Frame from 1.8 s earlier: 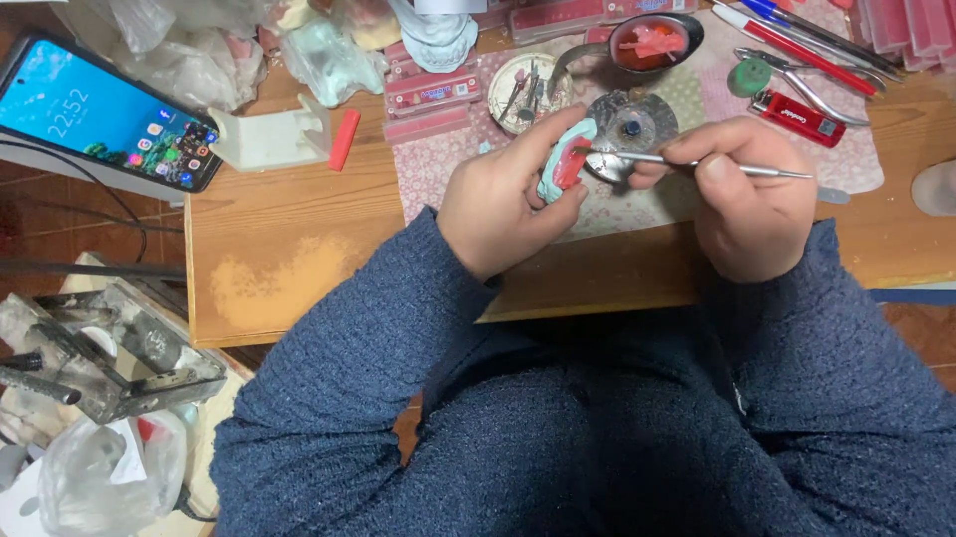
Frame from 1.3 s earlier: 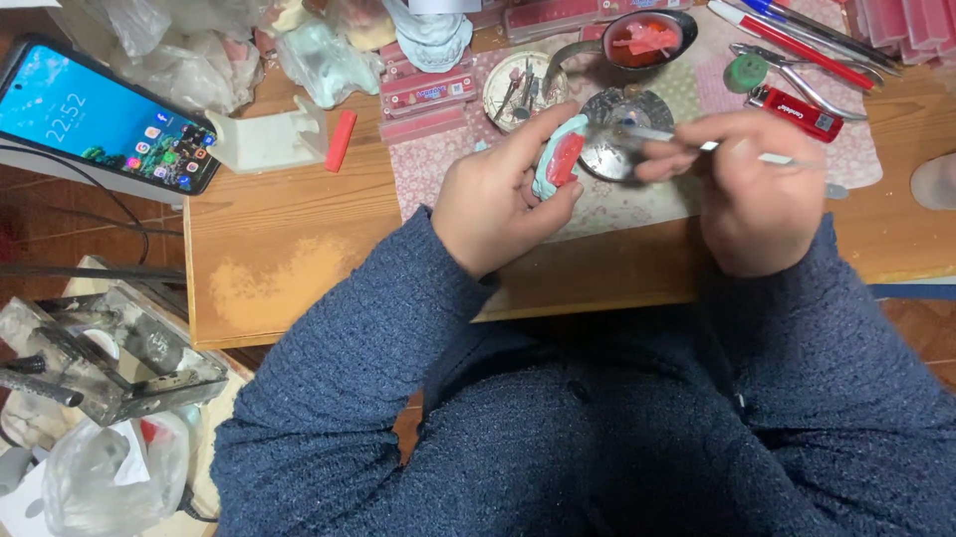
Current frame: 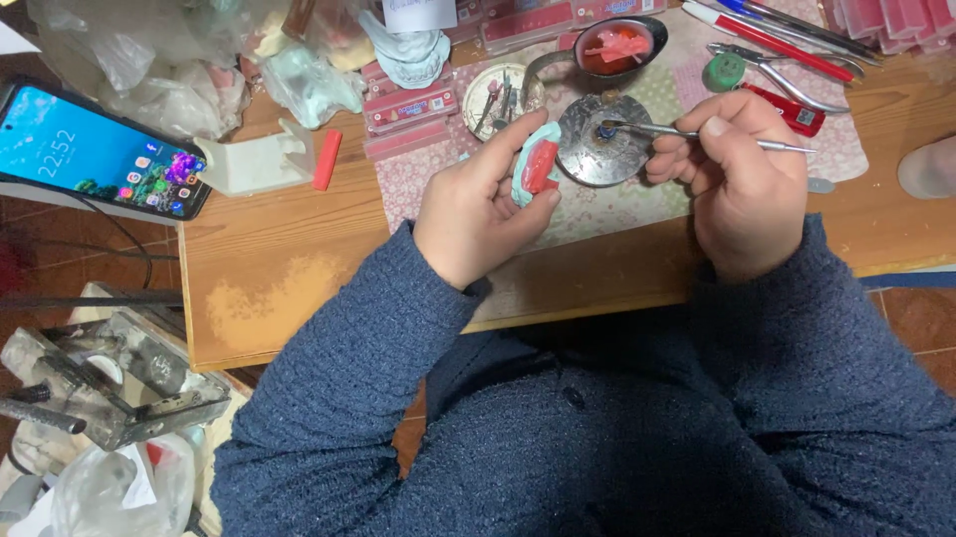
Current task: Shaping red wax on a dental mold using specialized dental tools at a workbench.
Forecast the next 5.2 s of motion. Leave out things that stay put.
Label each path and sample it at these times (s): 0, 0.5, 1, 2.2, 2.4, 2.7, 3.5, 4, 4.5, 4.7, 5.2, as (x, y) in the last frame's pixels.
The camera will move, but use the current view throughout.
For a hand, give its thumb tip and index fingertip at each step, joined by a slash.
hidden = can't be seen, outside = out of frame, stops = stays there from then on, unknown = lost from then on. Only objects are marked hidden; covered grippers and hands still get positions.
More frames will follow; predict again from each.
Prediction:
metal dental wax spatula: (710, 137) (708, 138) (709, 138) (711, 141) (711, 140) (711, 140) (711, 141) (698, 162) (656, 182) (655, 183) (664, 198)
right hand: (719, 121)/(695, 122) (717, 128)/(683, 125) (721, 121)/(684, 126) (721, 124)/(685, 127) (721, 123)/(685, 126) (720, 124)/(684, 127) (720, 122)/(684, 127) (710, 153)/(671, 156) (665, 193)/(626, 181) stops

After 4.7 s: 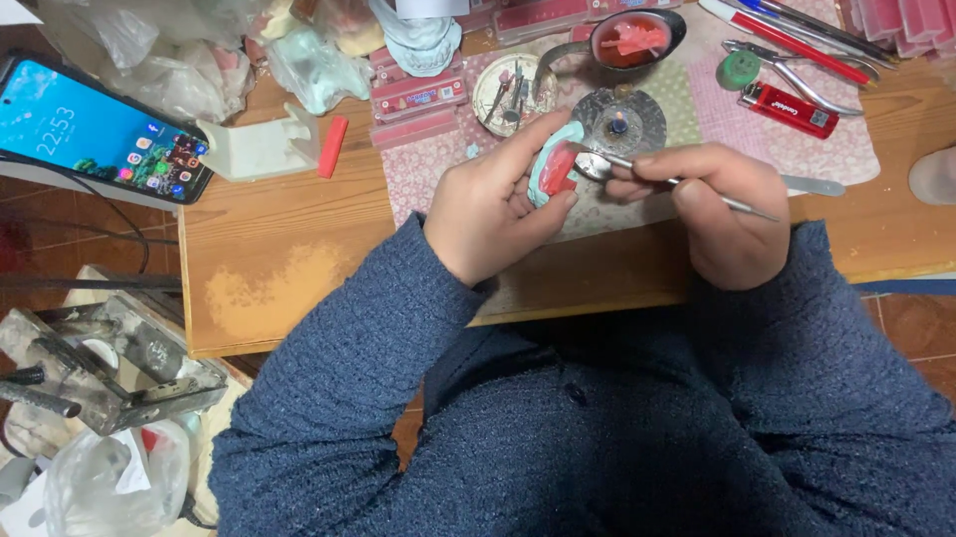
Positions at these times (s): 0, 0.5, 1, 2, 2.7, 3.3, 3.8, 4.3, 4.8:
metal dental wax spatula: (672, 180) (680, 196) (742, 78) (691, 160) (696, 170) (679, 198) (681, 204) (679, 202) (709, 143)
right hand: (681, 191)/(642, 179) (675, 192)/(637, 183) (760, 65)/(721, 72) (699, 165)/(669, 169) (696, 178)/(670, 180) (690, 202)/(659, 194) (686, 207)/(662, 196) (682, 206)/(658, 197) (718, 129)/(697, 136)

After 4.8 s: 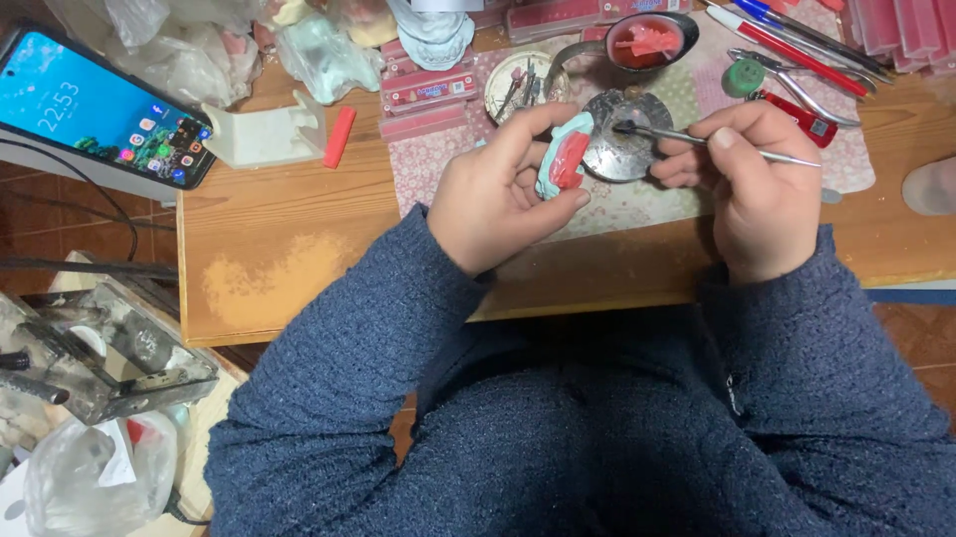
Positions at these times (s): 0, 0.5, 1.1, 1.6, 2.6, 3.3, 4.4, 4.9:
metal dental wax spatula: (717, 145) (748, 93) (740, 125) (674, 176) (723, 144) stops
left hand: (580, 197)/(570, 110) (577, 198)/(565, 108) (572, 194)/(567, 106) (575, 190)/(568, 101) (571, 183)/(562, 90) stops
right hand: (727, 130)/(705, 137) (758, 93)/(740, 96) (756, 113)/(719, 122) (683, 182)/(664, 181) (738, 126)/(713, 136) (737, 134)/(712, 129) (743, 132)/(710, 128) (745, 132)/(711, 129)

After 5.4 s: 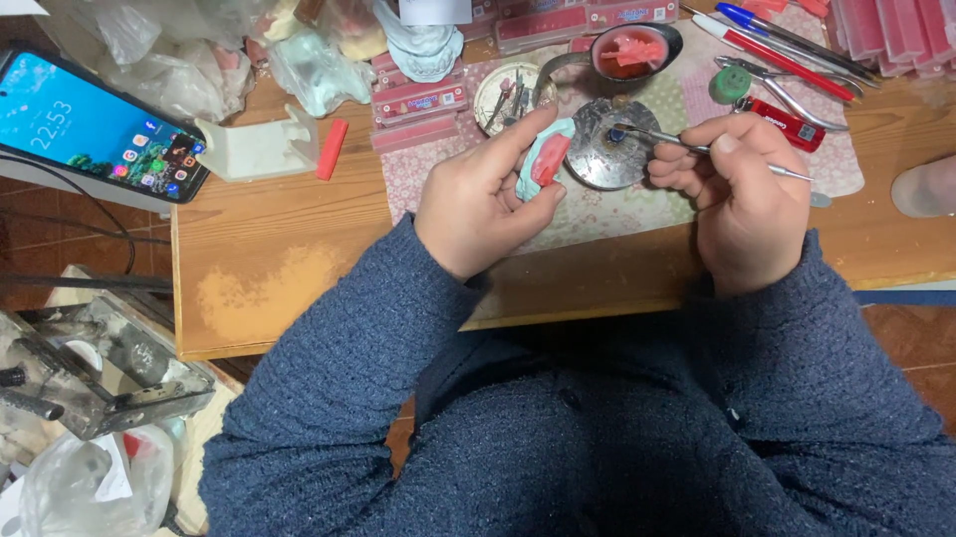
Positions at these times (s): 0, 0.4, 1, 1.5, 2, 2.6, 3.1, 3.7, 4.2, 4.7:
metal dental wax spatula: (713, 154) (713, 154) (714, 153) (709, 169) (649, 202) (647, 210) (645, 203) (643, 205) (643, 212) (652, 195)
right hand: (728, 141)/(698, 135) (729, 140)/(697, 137) (731, 140)/(700, 135) (720, 162)/(682, 161) (660, 208)/(621, 197) (668, 206)/(631, 198) (657, 209)/(623, 196) (654, 209)/(619, 195) (652, 209)/(619, 197) (661, 204)/(628, 193)

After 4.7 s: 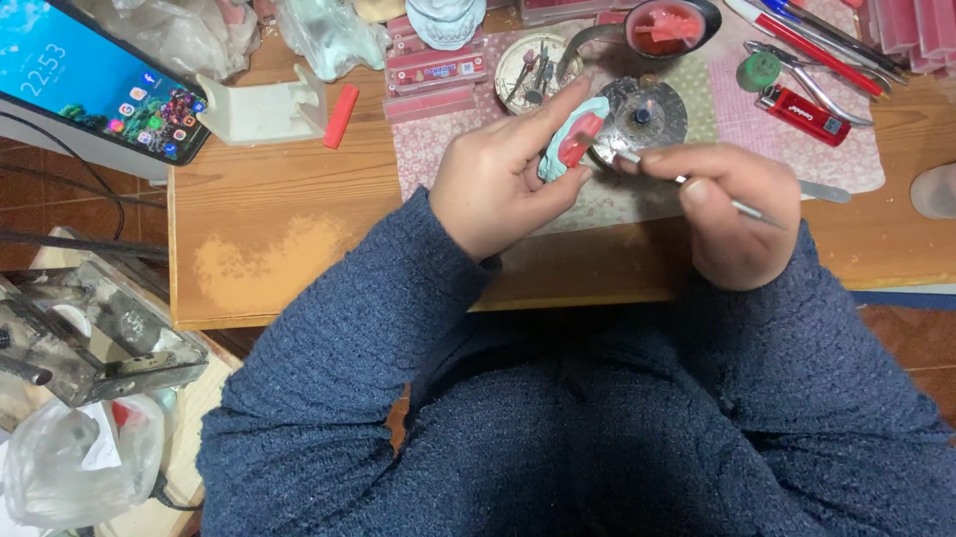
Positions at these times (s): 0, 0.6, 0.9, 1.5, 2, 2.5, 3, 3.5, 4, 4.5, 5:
metal dental wax spatula: (680, 180) (681, 185) (676, 184) (679, 176) (669, 194) (669, 206) (660, 201) (677, 176) (672, 196) (689, 175) (679, 188)
right hand: (689, 190)/(653, 178) (705, 187)/(666, 171) (702, 178)/(664, 168) (684, 188)/(650, 168) (675, 202)/(645, 181) (684, 201)/(650, 185) (671, 204)/(643, 184) (683, 182)/(655, 157) (692, 193)/(659, 173) (698, 183)/(668, 163) (693, 196)/(658, 177)

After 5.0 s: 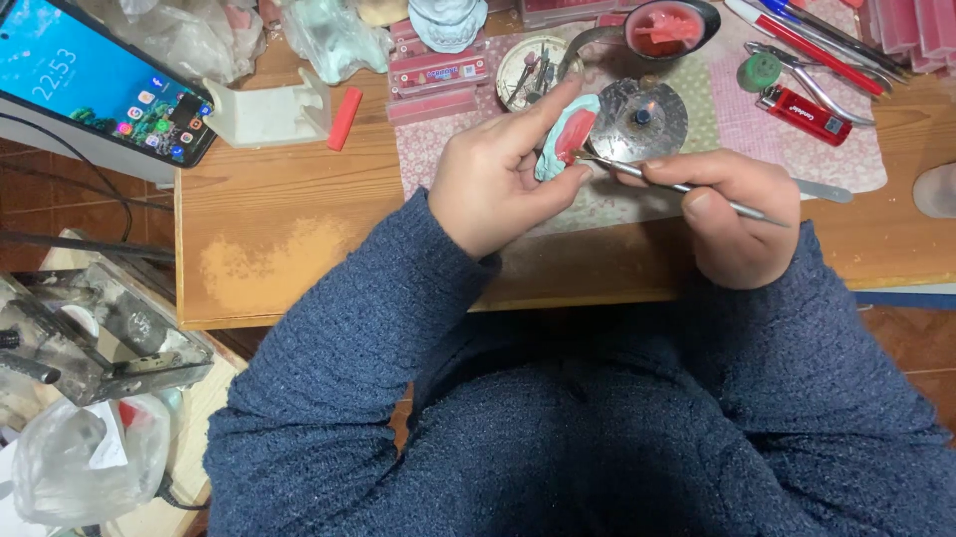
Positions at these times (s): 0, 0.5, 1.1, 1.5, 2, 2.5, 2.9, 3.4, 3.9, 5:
light blue dental mold with red wax: (568, 137) (568, 129) (570, 129) (573, 133) (575, 135) (573, 129) (574, 120) (598, 164) (614, 196) (570, 158)
metal dental wax spatula: (680, 188) (798, 83) (759, 136) (665, 194) (691, 170) (820, 75) (797, 87) (738, 114) (681, 173) (741, 129)
left hand: (579, 173)/(574, 75) (578, 170)/(570, 66) (578, 169)/(571, 84) (580, 172)/(573, 90) (581, 175)/(574, 91) (578, 171)/(571, 82) (573, 161)/(571, 75) (577, 200)/(583, 117) (590, 236)/(600, 136) (591, 150)/(592, 104)
right hand: (694, 195)/(658, 177) (799, 76)/(775, 73) (762, 139)/(738, 128) (672, 199)/(643, 177) (695, 183)/(669, 160) (822, 78)/(789, 60) (790, 82)/(765, 65) (691, 166)/(719, 116) (619, 216)/(672, 177) (734, 126)/(713, 97)

